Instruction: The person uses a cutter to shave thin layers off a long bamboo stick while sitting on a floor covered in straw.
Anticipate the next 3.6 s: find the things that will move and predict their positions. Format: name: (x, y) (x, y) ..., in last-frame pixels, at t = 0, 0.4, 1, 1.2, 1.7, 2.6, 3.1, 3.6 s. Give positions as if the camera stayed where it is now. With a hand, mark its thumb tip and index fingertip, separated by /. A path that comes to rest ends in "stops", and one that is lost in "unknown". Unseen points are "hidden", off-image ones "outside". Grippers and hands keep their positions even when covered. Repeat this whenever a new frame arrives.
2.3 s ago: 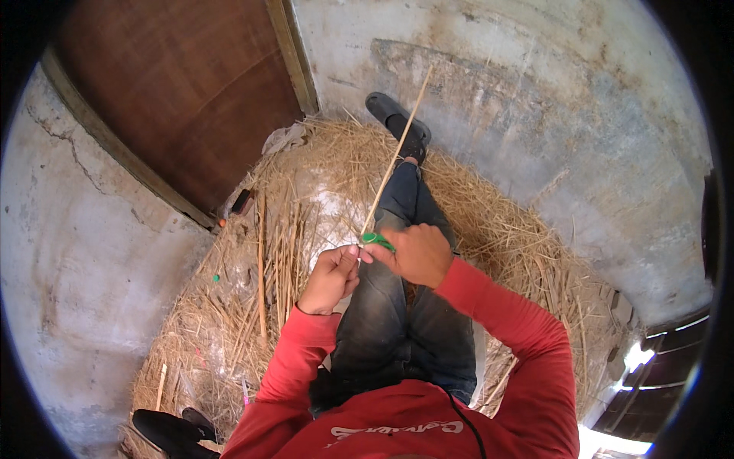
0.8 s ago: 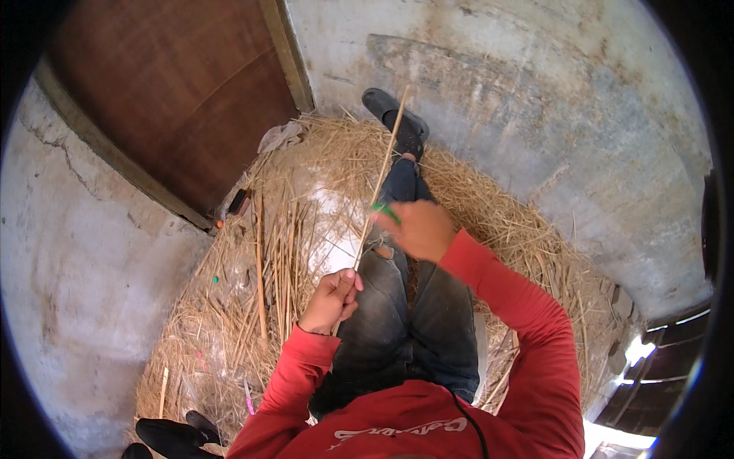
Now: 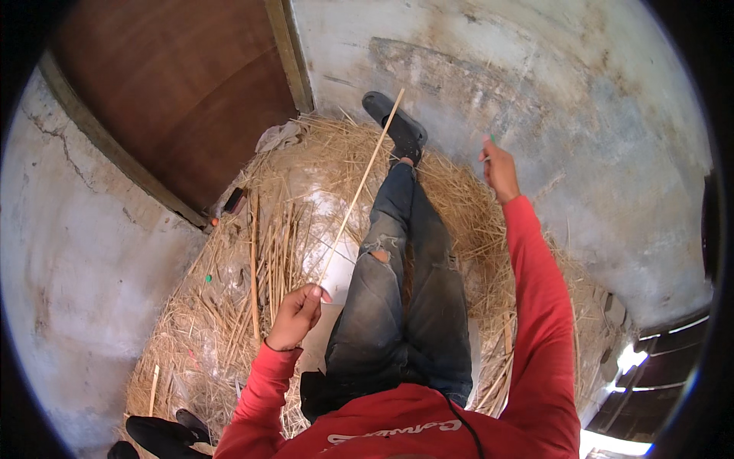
thin bamboo stick: (358, 193) (380, 187) (388, 176) (378, 172) (388, 203) (385, 237) stops
green utility cutter: (383, 224) (394, 200) (377, 245) (375, 230) (411, 207) (474, 165) (413, 223) (405, 231)
left hand: (320, 288)/(331, 302) (364, 253)/(382, 250) (354, 259)/(366, 255) (351, 252)/(364, 249) (327, 315)/(337, 310) (344, 303)/(344, 288) (354, 295)/(364, 283) (357, 290)/(368, 287)
right hand: (481, 142)/(478, 161) (372, 208)/(375, 213) (365, 255)/(391, 248) (364, 239)/(386, 231) (505, 141)/(501, 163) (447, 168)/(444, 179) (389, 234)/(399, 238) (390, 246)/(408, 244)

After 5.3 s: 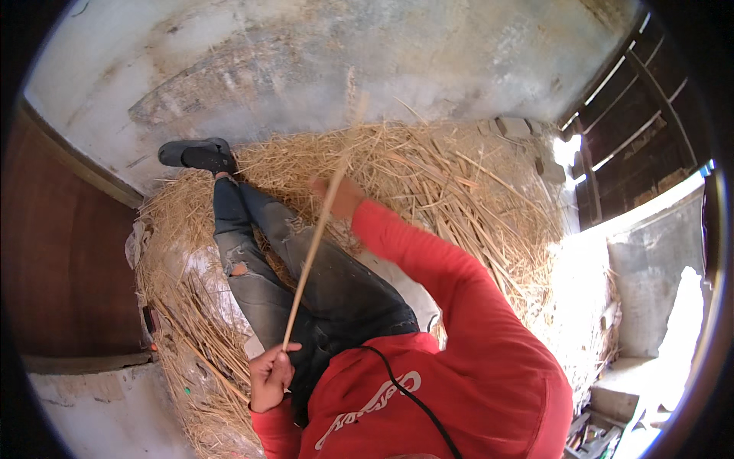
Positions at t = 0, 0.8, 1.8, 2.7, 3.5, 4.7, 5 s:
thin bamboo stick: (320, 229) (330, 218) (258, 228) (243, 241) (218, 359) hidden hidden
green utility cutter: hidden (300, 239) (277, 201) (302, 181) (356, 221) (446, 264) (460, 239)
left hand: (278, 349)/(291, 343) (288, 319)/(302, 313) (258, 319)/(270, 312) (246, 342)/(262, 335) (238, 377)/(222, 375) (287, 383)/(286, 387) (283, 384)/(287, 387)
right hand: (313, 188)/(325, 201) (296, 251)/(309, 251) (266, 214)/(279, 208) (284, 189)/(289, 194) (349, 230)/(355, 228) (434, 273)/(442, 265) (455, 243)/(464, 238)

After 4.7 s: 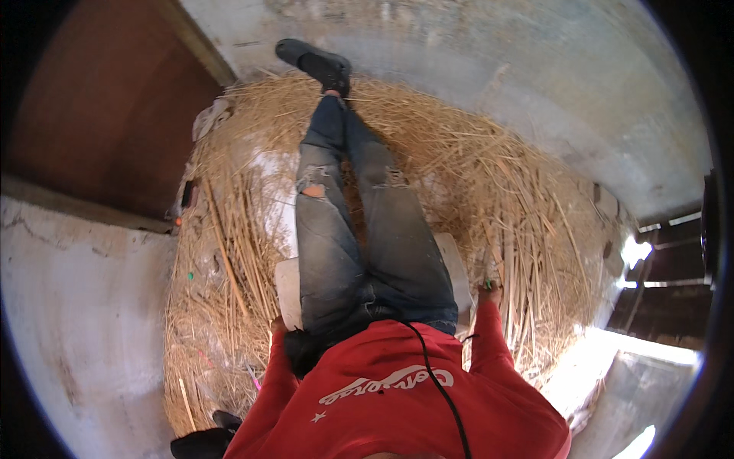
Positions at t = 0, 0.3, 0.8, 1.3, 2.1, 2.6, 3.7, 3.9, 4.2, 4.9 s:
green utility cutter: (489, 285) (512, 271) (531, 257) (521, 276) (522, 276) hidden (405, 16) (352, 28) (348, 54) (335, 120)
wide bamboo strip: hidden hidden hidden hidden hidden (600, 313) (369, 18) (314, 27) (311, 26) (314, 35)
left hand: (288, 313)/(284, 315) (284, 311)/(286, 315) (275, 315)/(278, 319) (266, 312)/(270, 317) (271, 307)/(276, 311) (273, 289)/(283, 289) (302, 218)/(295, 202) (316, 209)/(298, 188) (327, 192)/(309, 170) (334, 183)/(317, 166)
right hand: (474, 286)/(484, 283) (506, 271)/(516, 271) (528, 261)/(536, 262) (507, 270)/(514, 277) (522, 279)/(526, 277) (616, 318)/(622, 314) outside (305, 11)/outside (309, 52)/(314, 41) (318, 118)/(321, 110)

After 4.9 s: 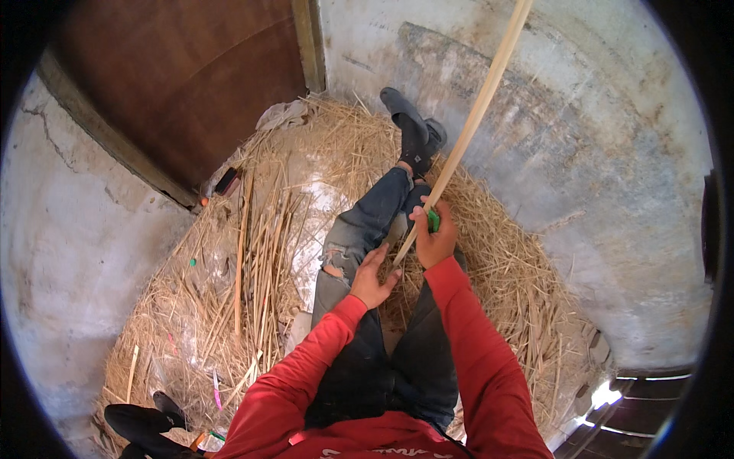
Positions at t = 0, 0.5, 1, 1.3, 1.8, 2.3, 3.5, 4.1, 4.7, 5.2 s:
green utility cutter: (432, 219) (472, 222) (582, 256) (567, 309) (541, 305) (541, 305) (402, 328) (403, 331) (401, 325) (411, 344)
wide bamboo strip: (468, 132) (505, 160) (568, 248) (577, 292) (560, 277) (561, 277) (487, 355) stops
red spare-blade case: hidden hidden hidden hidden hidden hidden (342, 309) (351, 319) (354, 312) (331, 289)
left hand: (397, 271)/(386, 244) (310, 254)/(313, 247) (306, 346)/(305, 339) (310, 345)/(312, 335) (271, 311)/(270, 309) (271, 308)/(267, 299) (348, 320)/(342, 304) (364, 306)/(352, 318) (368, 300)/(354, 314) (322, 268)/(335, 295)
right hand: (419, 209)/(422, 200) (458, 209)/(461, 197) (587, 250)/(591, 243) (568, 288)/(572, 282) (539, 286)/(538, 286) (539, 288)/(540, 284) (387, 326)/(381, 322) (374, 335)/(376, 327) (376, 324)/(372, 316) (383, 323)/(390, 309)

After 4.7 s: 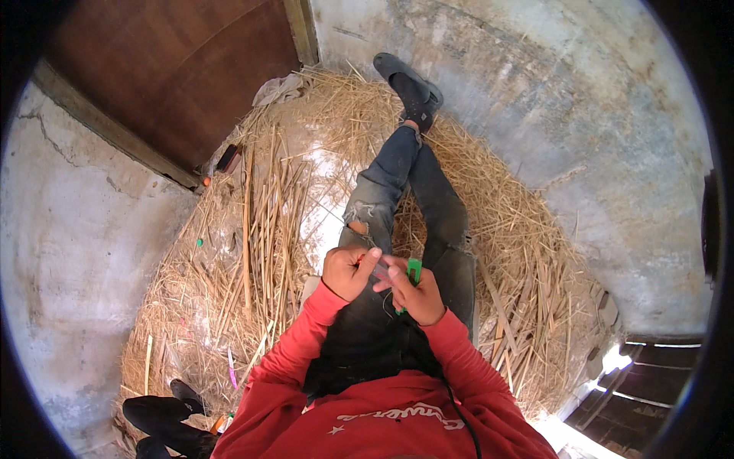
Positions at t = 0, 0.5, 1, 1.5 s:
green utility cutter: (413, 274) (424, 293) (409, 275) (298, 239)
red spare-blade case: (365, 264) (340, 243) (399, 295) (270, 258)
clear plastic blade-case cap: (382, 272) (381, 261) (365, 257) (411, 253)
left hand: (378, 250)/(365, 267) (330, 221)/(345, 249) (417, 295)/(407, 288) (251, 253)/(285, 252)
right hand: (388, 274)/(383, 268) (395, 274)/(401, 258) (381, 278)/(393, 245) (425, 269)/(427, 250)

